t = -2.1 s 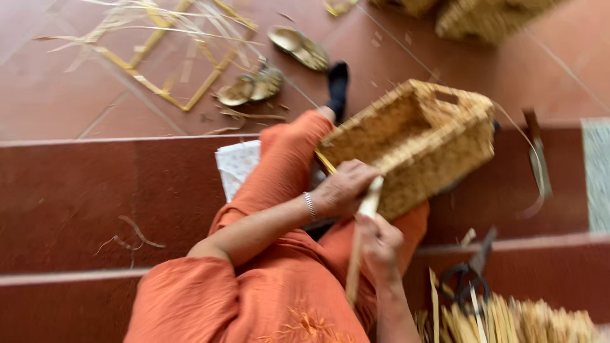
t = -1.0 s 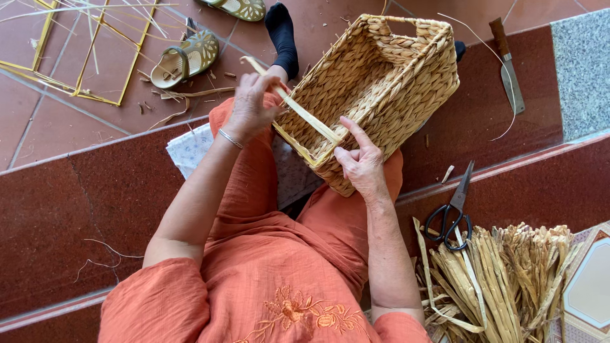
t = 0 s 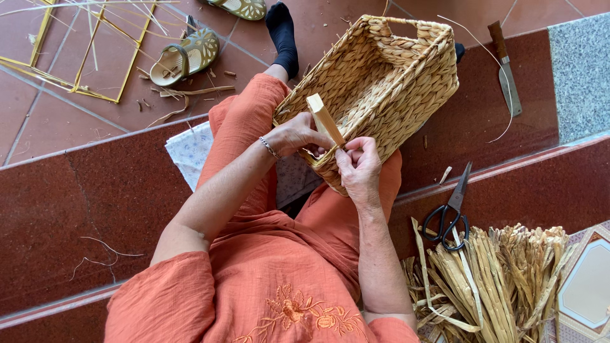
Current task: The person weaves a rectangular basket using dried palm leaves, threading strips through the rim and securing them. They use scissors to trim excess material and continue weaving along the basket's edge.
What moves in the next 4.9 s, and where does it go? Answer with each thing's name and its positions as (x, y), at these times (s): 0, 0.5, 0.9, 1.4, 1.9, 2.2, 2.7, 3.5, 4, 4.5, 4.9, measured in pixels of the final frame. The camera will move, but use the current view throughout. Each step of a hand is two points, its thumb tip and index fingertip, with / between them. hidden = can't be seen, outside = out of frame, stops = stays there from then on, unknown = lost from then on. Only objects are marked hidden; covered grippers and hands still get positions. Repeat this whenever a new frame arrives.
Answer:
dried palm leaf strip: (322, 116) (320, 118) (320, 116) (319, 122) (354, 185) (351, 199) (345, 209) (335, 209) (304, 201) (285, 112) (290, 118)
left hand: (333, 146)/(335, 136) (332, 145)/(334, 134) (333, 141)/(337, 132) (333, 138)/(335, 135) (332, 146)/(335, 138) (330, 149)/(334, 141) (345, 146)/(327, 144) (338, 143)/(326, 143) (322, 149)/(318, 147) (287, 106)/(268, 84) (279, 119)/(278, 103)
right hand: (338, 149)/(347, 144) (338, 151)/(341, 147) (337, 152)/(340, 145) (345, 150)/(342, 150) (386, 231)/(381, 233) (375, 255)/(375, 257) (338, 183)/(339, 192) (332, 190)/(339, 209) (308, 187)/(311, 197) (331, 148)/(333, 131) (328, 162)/(338, 130)

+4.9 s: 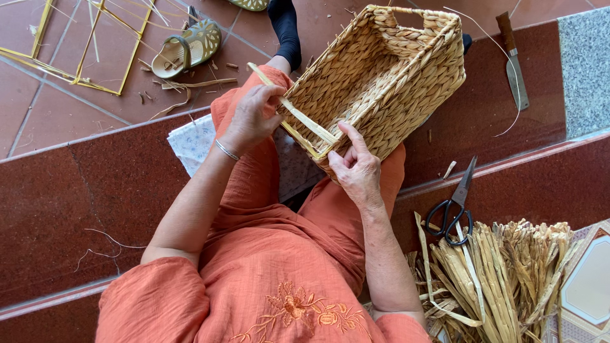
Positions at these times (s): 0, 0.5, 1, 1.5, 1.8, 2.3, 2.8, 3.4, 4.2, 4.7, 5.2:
dried palm leaf strip: (294, 111) (308, 114) (314, 117) (318, 123) (324, 124) (321, 125) (342, 173) (343, 193) (332, 206) (333, 204) (280, 112)
left hand: (283, 112)/(281, 95) (295, 102)/(306, 114) (322, 139)/(323, 125) (327, 148)/(330, 132) (328, 149)/(333, 129) (327, 146)/(330, 134) (328, 145)/(334, 138) (333, 158)/(331, 141) (337, 148)/(328, 150) (325, 168)/(329, 140) (290, 113)/(270, 85)
right hand: (332, 155)/(343, 123) (332, 155)/(338, 145) (342, 163)/(332, 150) (343, 166)/(335, 155) (343, 169)/(339, 156) (331, 156)/(336, 153) (372, 211)/(369, 218) (365, 234)/(372, 217) (331, 202)/(341, 219) (333, 206)/(338, 222) (333, 164)/(334, 146)

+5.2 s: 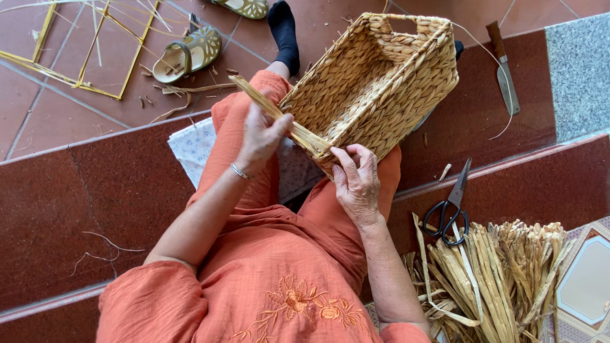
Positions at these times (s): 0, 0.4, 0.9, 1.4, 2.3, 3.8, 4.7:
dried palm leaf strip: (279, 115) (287, 123) (305, 123) (311, 132) (309, 135) (338, 202) (317, 181)
left hand: (289, 116)/(269, 88) (283, 112)/(268, 78) (293, 109)/(305, 113) (321, 148)/(321, 134) (319, 150)/(322, 138) (324, 159)/(323, 149) (324, 184)/(319, 150)
right hand: (331, 166)/(332, 147) (326, 173)/(327, 153) (326, 171)/(328, 154) (326, 173)/(329, 154) (329, 156)/(337, 156) (339, 179)/(332, 191) (302, 204)/(315, 214)

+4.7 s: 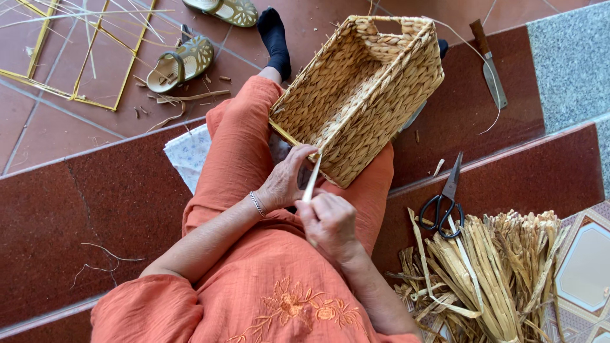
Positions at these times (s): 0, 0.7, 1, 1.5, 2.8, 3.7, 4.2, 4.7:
rectangular woven basket: (358, 97) (358, 95) (352, 87) (344, 125) (350, 132) stops
dried palm leaf strip: (312, 179) (264, 143) (311, 120) (343, 155) (380, 145) (402, 145) stops
left hand: (319, 184)/(313, 150) (304, 152)/(302, 136) (329, 123)/(330, 137) (363, 162)/(371, 180) (361, 136)/(350, 128) (397, 157)/(402, 157) (394, 164)/(400, 152) (394, 166)/(400, 155)
right hand: (298, 203)/(311, 213) (328, 179)/(364, 148) (369, 161)/(397, 139) (414, 182)/(422, 162) (402, 177)/(415, 169) (404, 180)/(417, 169) (403, 180)/(417, 169) (404, 180)/(424, 177)

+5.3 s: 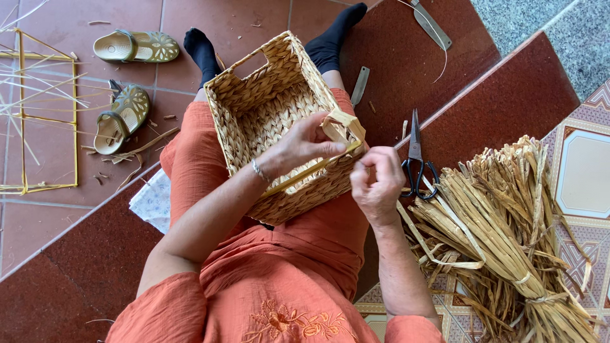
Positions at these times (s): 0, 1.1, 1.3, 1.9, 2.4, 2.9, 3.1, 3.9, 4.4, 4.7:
dried palm leaf strip: (345, 124) (345, 126) (343, 132) (368, 189) (360, 197) (380, 197) (364, 205) (315, 110) (323, 122) (320, 125)
left hand: (338, 151)/(341, 128) (336, 158)/(322, 105) (337, 158)/(322, 108) (338, 158)/(343, 132) (343, 162)/(340, 152) (339, 164)/(330, 162) (340, 164)/(331, 159) (334, 131)/(334, 140) (322, 113)/(317, 84) (306, 113)/(304, 107)
right hand: (364, 158)/(365, 163) (349, 155)/(355, 160) (355, 162)/(358, 167) (395, 228)/(388, 231) (382, 182)/(355, 195) (376, 182)/(383, 202) (362, 190)/(367, 210) (345, 159)/(352, 145) (336, 162)/(351, 146) (336, 161)/(352, 146)

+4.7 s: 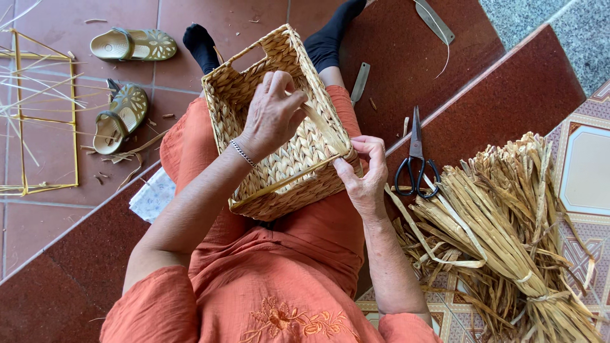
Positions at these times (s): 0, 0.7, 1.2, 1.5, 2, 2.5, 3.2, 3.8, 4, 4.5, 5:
dried palm leaf strip: (320, 124) (331, 136) (330, 136) (329, 137) (341, 181) (334, 192) (329, 189) (309, 137) (315, 146) (320, 144) (323, 143)
left hand: (306, 111)/(303, 106) (330, 151)/(338, 137) (336, 150)/(340, 137) (331, 154)/(337, 135) (327, 158)/(322, 151) (326, 161)/(321, 153) (320, 173)/(319, 158) (317, 139)/(312, 155) (312, 147)/(292, 146) (305, 143)/(307, 138) (319, 149)/(324, 139)
right hand: (337, 160)/(353, 145) (335, 164)/(355, 151) (330, 165)/(345, 158) (334, 162)/(342, 161) (344, 206)/(352, 211) (346, 195)/(343, 198) (320, 196)/(331, 213) (334, 158)/(353, 135) (327, 166)/(354, 135) stops

